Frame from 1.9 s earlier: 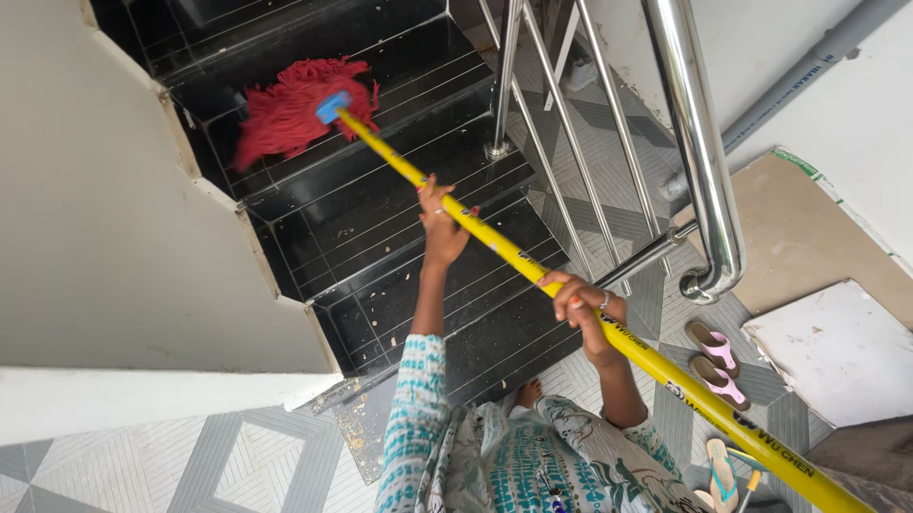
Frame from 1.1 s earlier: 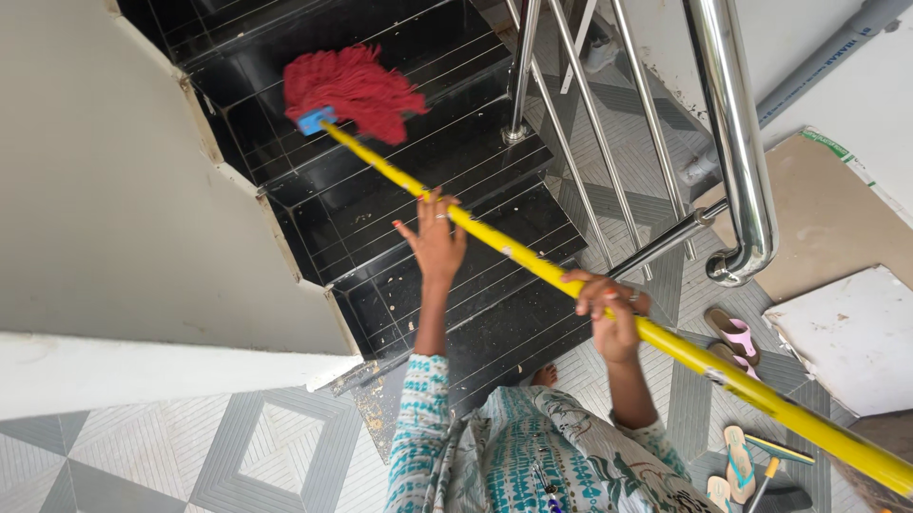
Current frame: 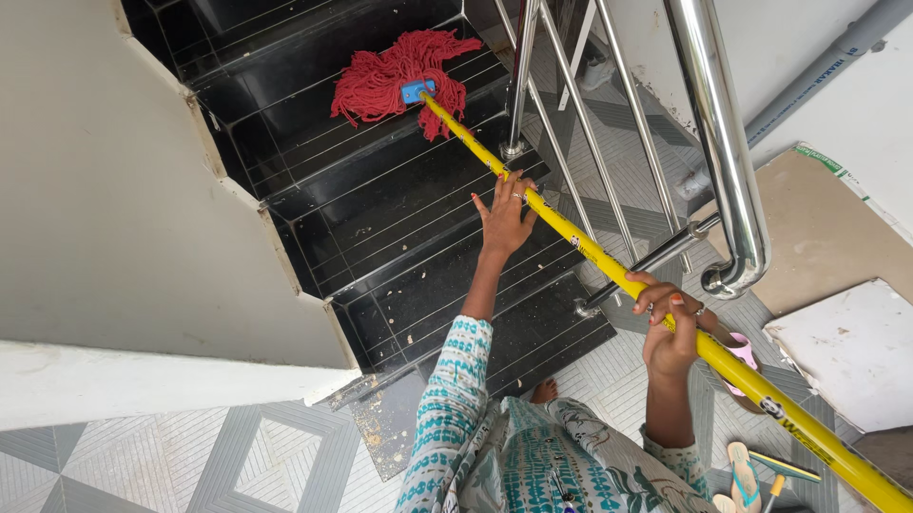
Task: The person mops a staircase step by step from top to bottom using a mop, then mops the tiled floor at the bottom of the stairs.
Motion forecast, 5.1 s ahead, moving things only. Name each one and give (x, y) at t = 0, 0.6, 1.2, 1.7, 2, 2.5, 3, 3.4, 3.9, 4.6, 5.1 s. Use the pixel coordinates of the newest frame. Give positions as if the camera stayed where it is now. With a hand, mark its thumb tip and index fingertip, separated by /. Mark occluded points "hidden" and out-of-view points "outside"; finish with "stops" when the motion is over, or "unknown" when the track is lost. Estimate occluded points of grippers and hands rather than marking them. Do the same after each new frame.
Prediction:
red string mop with yellow handle: (564, 228) (438, 268) (480, 247) (553, 223) (514, 245) (453, 266) (563, 221) (579, 228) (468, 264) (585, 232) (563, 247)
left hand: (531, 217)/(533, 188) (419, 261)/(391, 223) (508, 265)/(485, 211) (562, 238)/(561, 216) (522, 251)/(517, 230) (476, 276)/(443, 233) (562, 234)/(568, 206) (585, 245)/(586, 220) (478, 274)/(464, 242) (587, 248)/(591, 218) (580, 259)/(569, 234)
right hand: (678, 300)/(660, 322) (519, 319)/(515, 339) (532, 316)/(529, 319) (655, 282)/(624, 298) (623, 287)/(593, 306) (524, 301)/(518, 315) (626, 272)/(608, 283) (703, 288)/(677, 310) (567, 294)/(554, 316) (678, 295)/(656, 312) (710, 311)/(685, 332)

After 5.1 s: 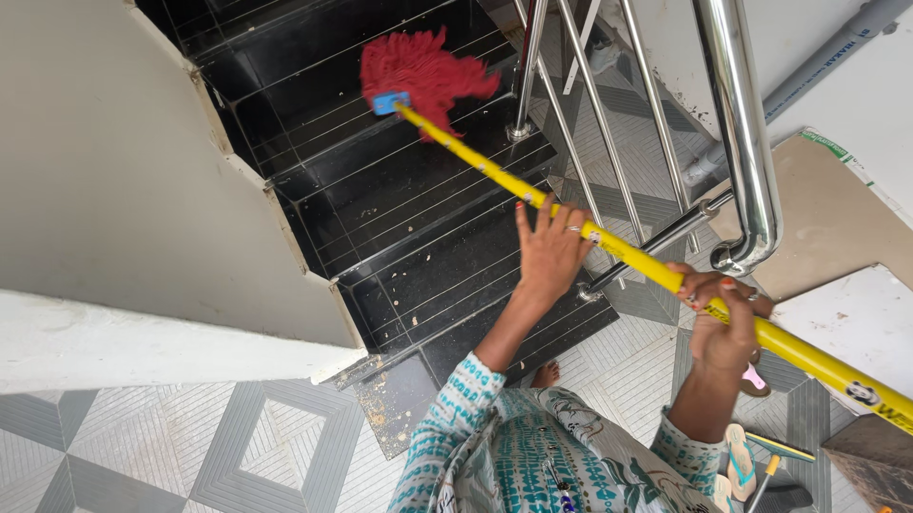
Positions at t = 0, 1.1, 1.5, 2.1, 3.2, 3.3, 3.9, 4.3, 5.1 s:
red string mop with yellow handle: (578, 225) (567, 212) (596, 210) (479, 245) (578, 221) (556, 227) (500, 239) (578, 201) (530, 226)
left hand: (594, 238)/(583, 213) (582, 238)/(576, 185) (602, 227)/(604, 197) (491, 254)/(474, 225) (589, 236)/(585, 206) (565, 237)/(559, 212) (523, 251)/(494, 214) (575, 218)/(570, 174) (536, 235)/(534, 215)
right hand: (730, 289)/(704, 309) (643, 269)/(624, 281) (689, 276)/(665, 290) (596, 272)/(582, 298) (732, 285)/(707, 302) (701, 284)/(673, 300) (621, 274)/(603, 301) (662, 245)/(649, 272) (669, 262)/(659, 284)

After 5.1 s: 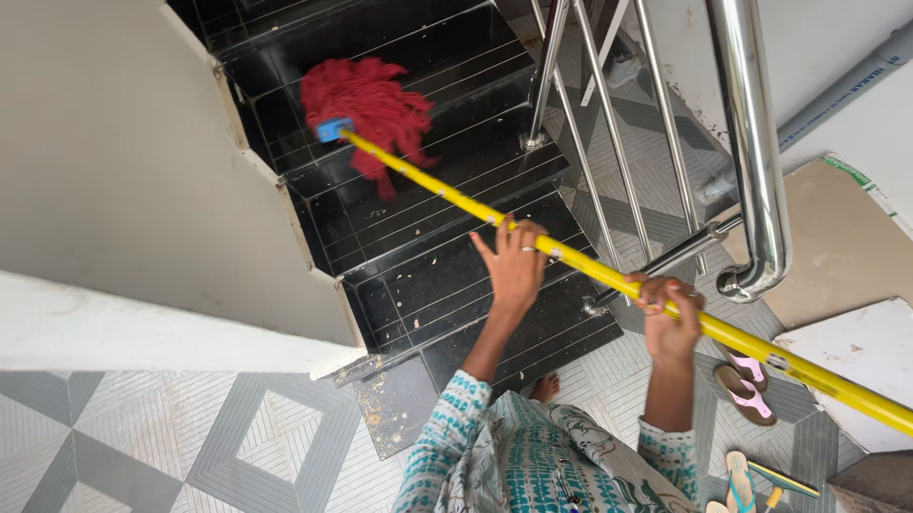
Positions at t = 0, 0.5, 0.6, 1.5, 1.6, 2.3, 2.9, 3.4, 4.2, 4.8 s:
red string mop with yellow handle: (535, 241) (511, 247) (529, 241) (554, 244) (521, 253) (560, 313) (688, 314) (684, 312) (603, 326) (689, 324)
left hand: (541, 250)/(540, 230) (537, 253)/(516, 227) (546, 256)/(535, 226) (560, 252)/(560, 232) (524, 260)/(524, 239) (548, 291)/(558, 288) (665, 295)/(680, 290) (645, 291)/(654, 279) (586, 325)/(570, 290) (660, 314)/(664, 296)
right hand: (674, 287)/(662, 309) (638, 288)/(626, 318) (648, 292)/(632, 316) (683, 309)/(664, 331) (646, 310)/(629, 334) (749, 429)/(718, 435) outside/(870, 453) (809, 381)/(793, 402) (727, 379)/(698, 377) (833, 404)/(815, 428)

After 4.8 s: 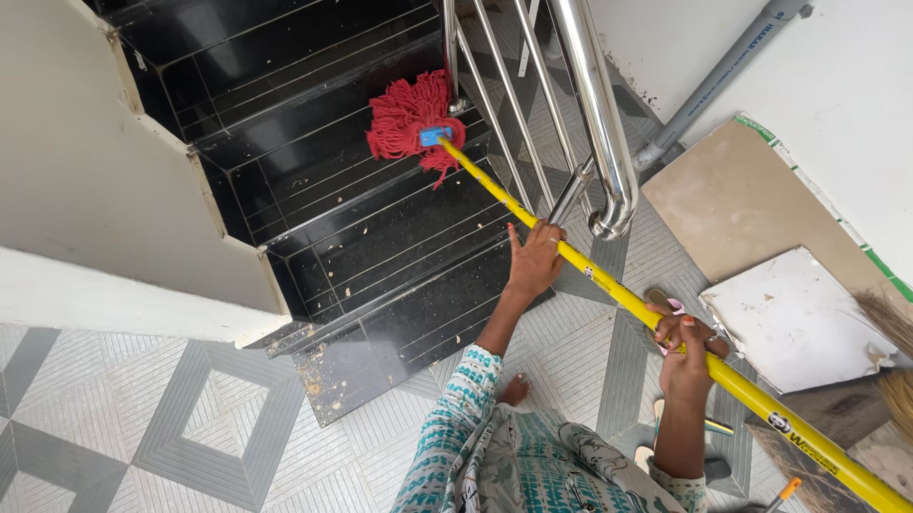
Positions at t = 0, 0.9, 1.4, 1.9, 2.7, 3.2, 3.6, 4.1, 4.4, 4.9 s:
red string mop with yellow handle: (578, 261) (512, 330) (678, 379) (830, 371) (800, 241) (748, 156) (753, 99) (610, 18) (609, 102) (709, 267)
white-framed door: (529, 36) (529, 36) (529, 36) (529, 36) (529, 36) (529, 36) outside outside outside hidden
left hand: (561, 257)/(564, 238) (487, 313)/(483, 297) (637, 368)/(641, 355) (777, 354)/(792, 345) (808, 214)/(788, 205) (756, 137)/(734, 125) (665, 66)/(631, 55) (636, 180)/(622, 177) (649, 198)/(641, 186) (731, 321)/(707, 272)
right hand: (688, 319)/(675, 343) (624, 375)/(600, 382) (850, 424)/(829, 465) outside outside (864, 360)/(878, 362) (838, 201)/(850, 198) (660, 113)/(672, 119) (670, 192)/(682, 200) (856, 386)/(868, 396)

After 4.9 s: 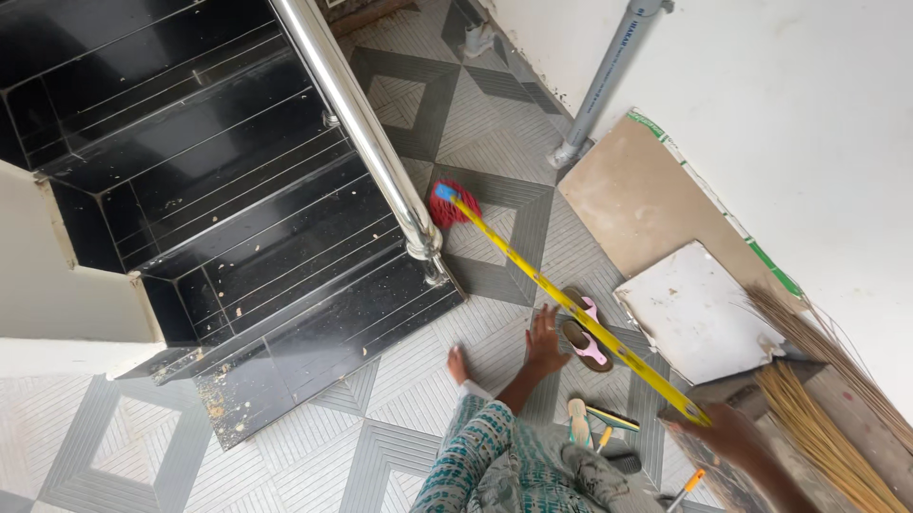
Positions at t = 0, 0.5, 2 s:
red string mop with yellow handle: (559, 296) (599, 372) (324, 375)
left hand: (577, 350)/(557, 302) (582, 366)/(586, 352) (353, 350)/(358, 325)
right hand: (670, 421)/(689, 427) outside/(807, 495) (539, 474)/(498, 475)

